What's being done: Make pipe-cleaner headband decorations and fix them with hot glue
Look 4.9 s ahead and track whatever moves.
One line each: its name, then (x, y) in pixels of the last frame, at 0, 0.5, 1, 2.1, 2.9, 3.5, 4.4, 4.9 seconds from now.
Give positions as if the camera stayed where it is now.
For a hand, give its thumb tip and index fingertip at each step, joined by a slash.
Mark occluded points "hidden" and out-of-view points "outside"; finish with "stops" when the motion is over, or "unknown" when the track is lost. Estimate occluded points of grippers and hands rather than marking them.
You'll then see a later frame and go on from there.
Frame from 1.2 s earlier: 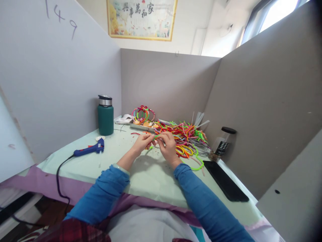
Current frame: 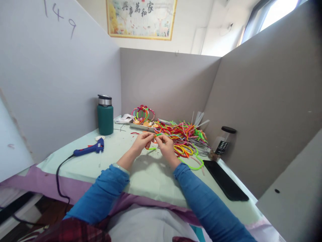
multicolored pipe-cleaner headband: (156, 136) (156, 135) (135, 122) (86, 121) (121, 127) (130, 128) (132, 131) (132, 133)
blue hot glue gun: (92, 149) (92, 149) (92, 149) (129, 152) (144, 156) (163, 133) (147, 137) (145, 139)
left hand: (155, 135)/(155, 138) (155, 135)/(152, 140) (128, 123)/(127, 128) (79, 124)/(80, 129) (121, 127)/(120, 132) (125, 129)/(125, 132) (128, 132)/(128, 132) (129, 133)/(127, 135)
right hand: (157, 138)/(156, 142) (159, 137)/(160, 135) (145, 145)/(144, 147) (130, 161)/(124, 164) (146, 163)/(149, 157) (158, 141)/(159, 141) (141, 144)/(143, 146) (139, 145)/(140, 147)

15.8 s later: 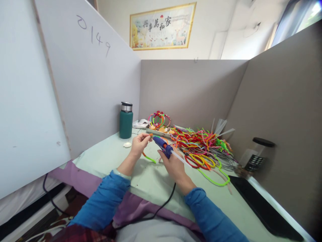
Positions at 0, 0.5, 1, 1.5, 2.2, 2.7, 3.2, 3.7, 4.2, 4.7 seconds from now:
multicolored pipe-cleaner headband: (151, 140) (151, 140) (151, 140) (151, 140) (151, 140) (151, 140) (156, 138) (158, 140) (160, 142) (161, 142)
blue hot glue gun: (164, 146) (165, 145) (164, 145) (165, 145) (163, 146) (163, 145) (171, 142) (179, 139) (180, 140) (182, 139)
left hand: (151, 136)/(151, 137) (151, 136)/(151, 137) (152, 136)/(151, 137) (152, 137)/(151, 137) (151, 136)/(151, 137) (152, 136)/(151, 137) (151, 136)/(150, 137) (155, 139)/(155, 139) (154, 141)/(158, 142) (156, 145)/(159, 139)

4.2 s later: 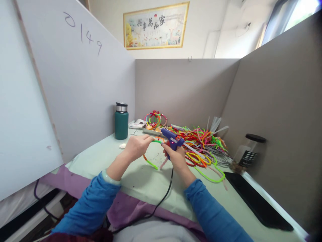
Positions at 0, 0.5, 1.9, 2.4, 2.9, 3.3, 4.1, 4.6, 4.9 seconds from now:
multicolored pipe-cleaner headband: (156, 142) (156, 142) (150, 134) (152, 140) (154, 143) (154, 143) (155, 140) stops
blue hot glue gun: (173, 139) (174, 139) (168, 151) (164, 160) stops
left hand: (149, 141)/(153, 142) (152, 145)/(155, 139) (143, 134)/(144, 133) (143, 137)/(146, 135) (150, 142)/(152, 141) (152, 143)/(152, 144) (150, 141)/(151, 143) stops
right hand: (163, 143)/(164, 145) (164, 143)/(165, 145) (164, 146)/(163, 154) (167, 146)/(167, 153) (159, 147)/(155, 143) (157, 145)/(154, 142) (161, 144)/(159, 140) stops

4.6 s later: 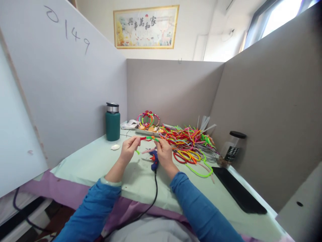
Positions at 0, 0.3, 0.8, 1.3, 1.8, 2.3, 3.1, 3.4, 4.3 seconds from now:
multicolored pipe-cleaner headband: (149, 139) (149, 139) (149, 138) (147, 140) (143, 139) (139, 138) (140, 138) (142, 146) (139, 150)
left hand: (139, 139)/(142, 143) (141, 140)/(143, 142) (142, 141)/(144, 140) (140, 141)/(142, 139) (138, 138)/(138, 138) (134, 137)/(136, 138) (134, 137)/(137, 137) (138, 146)/(141, 146) (138, 147)/(139, 148)
right hand: (156, 141)/(152, 139) (156, 141)/(153, 139) (158, 144)/(157, 137) (159, 145)/(156, 141) (161, 145)/(158, 142) (181, 139)/(178, 137) (199, 146)/(198, 149) (205, 149)/(204, 151) unknown

